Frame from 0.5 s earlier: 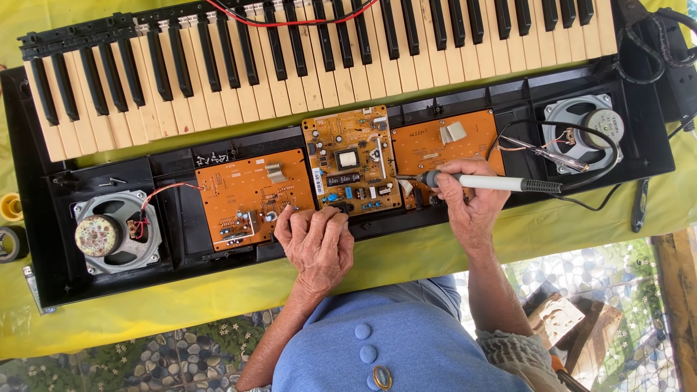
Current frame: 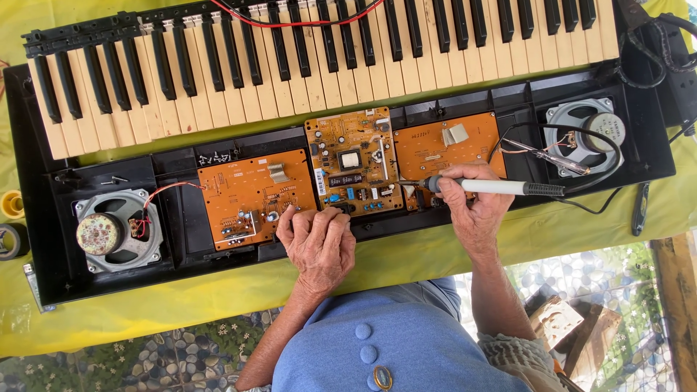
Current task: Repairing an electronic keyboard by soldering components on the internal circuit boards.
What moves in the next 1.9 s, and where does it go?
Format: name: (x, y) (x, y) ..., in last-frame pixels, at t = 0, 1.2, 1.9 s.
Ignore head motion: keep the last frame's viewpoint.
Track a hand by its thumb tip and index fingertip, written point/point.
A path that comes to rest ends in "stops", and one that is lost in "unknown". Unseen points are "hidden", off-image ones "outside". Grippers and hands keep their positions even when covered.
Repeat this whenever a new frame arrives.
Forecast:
white and grey soldering iron: (487, 186) (480, 199) (452, 214)
right hand: (444, 175)/(447, 174) (438, 186)/(443, 186) (408, 207)/(416, 204)

